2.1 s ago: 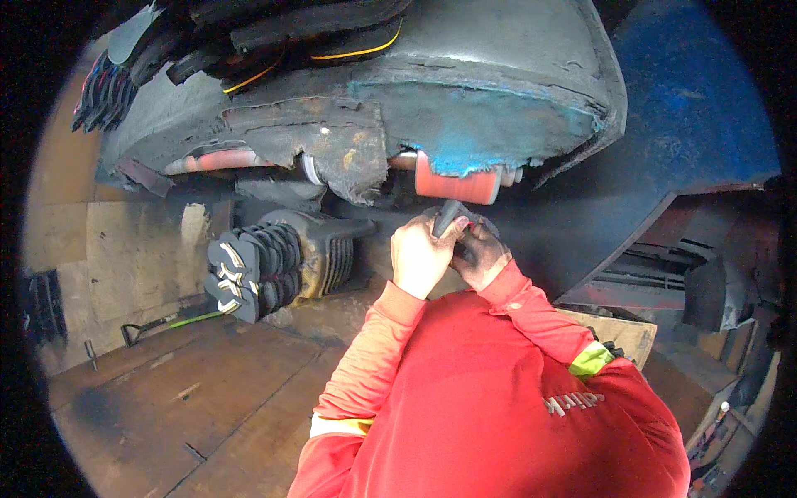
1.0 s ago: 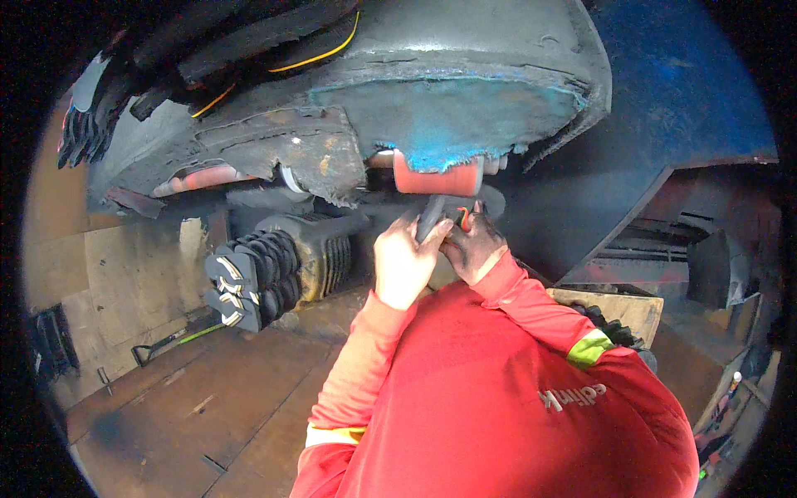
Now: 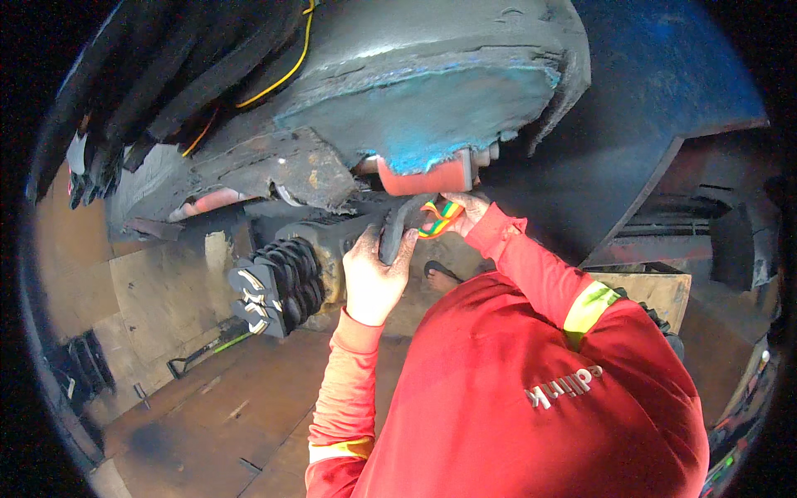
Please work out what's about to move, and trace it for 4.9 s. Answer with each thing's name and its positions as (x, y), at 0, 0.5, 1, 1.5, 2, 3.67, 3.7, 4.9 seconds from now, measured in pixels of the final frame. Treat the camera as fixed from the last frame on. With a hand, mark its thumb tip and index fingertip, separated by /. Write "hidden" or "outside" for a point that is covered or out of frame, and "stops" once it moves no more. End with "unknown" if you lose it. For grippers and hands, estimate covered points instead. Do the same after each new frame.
black flip-flop with red, yellow and green straps: (416, 212) (445, 214) (438, 215) (435, 217) (426, 218) (408, 249) (407, 256) (422, 252)
left hand: (415, 234)/(394, 221) (440, 219)/(427, 222) (438, 221)/(427, 223) (440, 227)/(423, 229) (424, 232)/(410, 234) (394, 295)/(380, 265) (393, 306)/(378, 274) (416, 321)/(419, 273)
right hand: (446, 193)/(435, 187) (476, 197)/(462, 207) (473, 197)/(461, 205) (469, 198)/(452, 208) (454, 200)/(442, 210) (441, 218)/(431, 212) (440, 227)/(434, 210) (447, 216)/(432, 206)

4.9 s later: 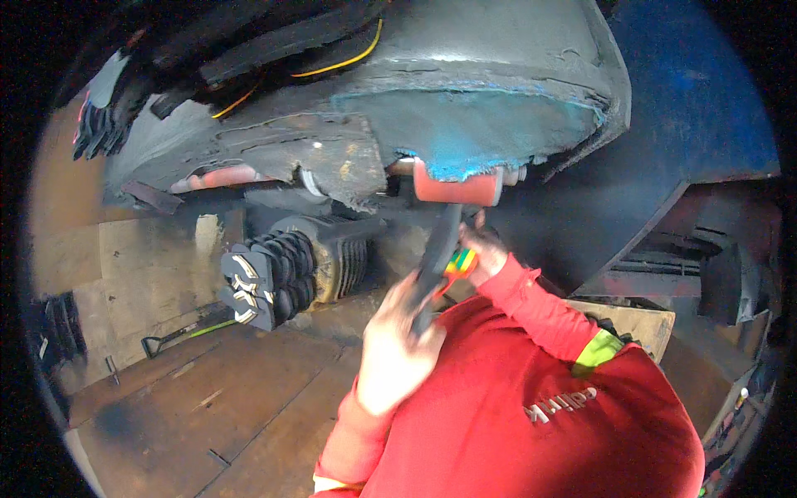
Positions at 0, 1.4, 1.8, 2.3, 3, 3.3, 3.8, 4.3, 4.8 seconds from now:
black flip-flop with red, yellow and green straps: (436, 259) (428, 290) (430, 287) (452, 267) (440, 268) (441, 271) (454, 279) (464, 260) (448, 267)
left hand: (428, 325)/(436, 278) (418, 379)/(405, 336) (450, 289)/(442, 259) (473, 240)/(474, 224) (447, 232)/(439, 228) (451, 228)/(442, 236) (455, 236)/(451, 237) (465, 240)/(462, 222) (455, 228)/(437, 225)
right hand: (461, 229)/(447, 217) (447, 259)/(463, 207) (439, 266)/(463, 209) (466, 226)/(464, 199) (430, 287)/(447, 215) (438, 283)/(440, 224) (454, 285)/(453, 218) (464, 279)/(469, 202) (441, 297)/(441, 240)

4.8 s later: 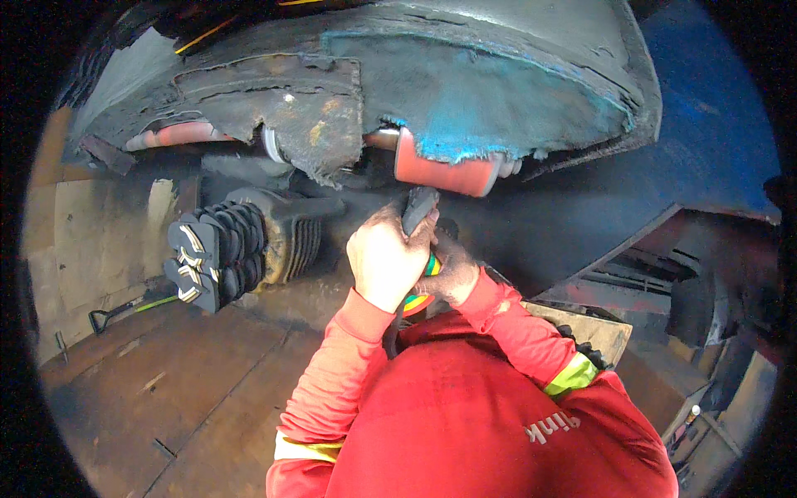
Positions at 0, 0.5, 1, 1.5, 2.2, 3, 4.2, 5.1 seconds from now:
black flip-flop with red, yellow and green straps: (415, 259) (432, 262) (421, 263) (432, 247) (423, 251) (441, 247) (433, 238) (433, 251)
left hand: (430, 217)/(409, 211) (443, 207)/(427, 203) (439, 214)/(430, 202) (447, 232)/(432, 203) (438, 211)/(413, 213) (451, 210)/(432, 208) (449, 218)/(441, 203) (446, 204)/(423, 210)
right hand: (404, 291)/(407, 228) (434, 277)/(425, 225) (426, 278)/(418, 221) (424, 273)/(436, 216) (406, 286)/(413, 234) (432, 281)/(440, 234) (440, 267)/(448, 212) (417, 275)/(423, 223)

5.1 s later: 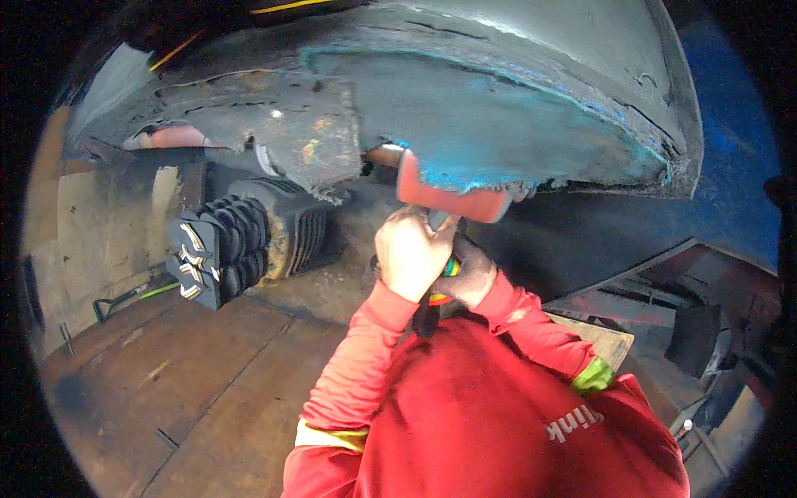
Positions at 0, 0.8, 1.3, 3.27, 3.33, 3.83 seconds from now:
black flip-flop with red, yellow and green straps: (437, 265) (442, 258) (450, 260) (422, 251) stops
left hand: (453, 217)/(428, 222) (453, 243)/(439, 227) (462, 218)/(450, 207) (435, 228)/(410, 236) stops
right hand: (419, 289)/(428, 233) (430, 292)/(437, 241) (444, 272)/(446, 214) (416, 283)/(411, 238) stops

